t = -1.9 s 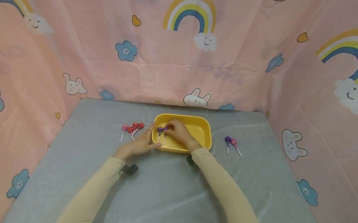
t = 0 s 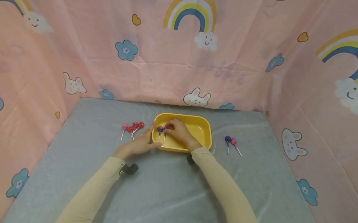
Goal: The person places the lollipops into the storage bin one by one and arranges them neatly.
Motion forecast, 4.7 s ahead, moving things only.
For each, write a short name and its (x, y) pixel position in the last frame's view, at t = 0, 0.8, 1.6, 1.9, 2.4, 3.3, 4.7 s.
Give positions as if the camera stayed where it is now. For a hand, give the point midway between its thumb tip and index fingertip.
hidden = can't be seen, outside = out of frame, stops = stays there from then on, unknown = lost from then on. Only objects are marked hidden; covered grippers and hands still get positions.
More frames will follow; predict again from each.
right hand: (170, 128) (170, 129) (170, 129) (170, 128) (170, 128) (181, 127) (216, 121)

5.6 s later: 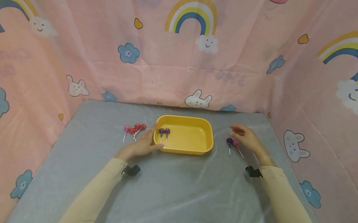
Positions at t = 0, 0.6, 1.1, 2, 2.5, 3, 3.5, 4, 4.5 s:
purple lollipop: (229, 144) (229, 144) (230, 144) (229, 144) (230, 143) (229, 141) (226, 135) (220, 131) (213, 128)
right hand: (234, 130) (235, 136) (234, 139) (234, 139) (234, 138) (233, 135) (231, 129) (224, 125) (217, 122)

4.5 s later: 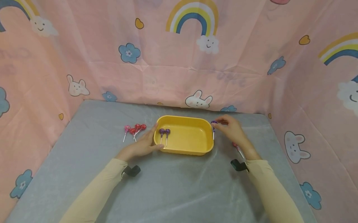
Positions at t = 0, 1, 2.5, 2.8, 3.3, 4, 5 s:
purple lollipop: (214, 128) (200, 126) (180, 128) (177, 129) (175, 130) (173, 132) (173, 135)
right hand: (218, 122) (203, 121) (184, 124) (181, 124) (178, 125) (177, 128) (177, 130)

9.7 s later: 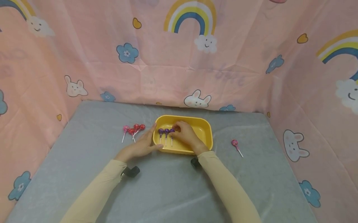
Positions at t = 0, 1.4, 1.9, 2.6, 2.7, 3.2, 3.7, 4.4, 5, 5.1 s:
right hand: (176, 131) (180, 128) (188, 125) (208, 124) (211, 123) (222, 123) (230, 125) (237, 131) (237, 138) (237, 138)

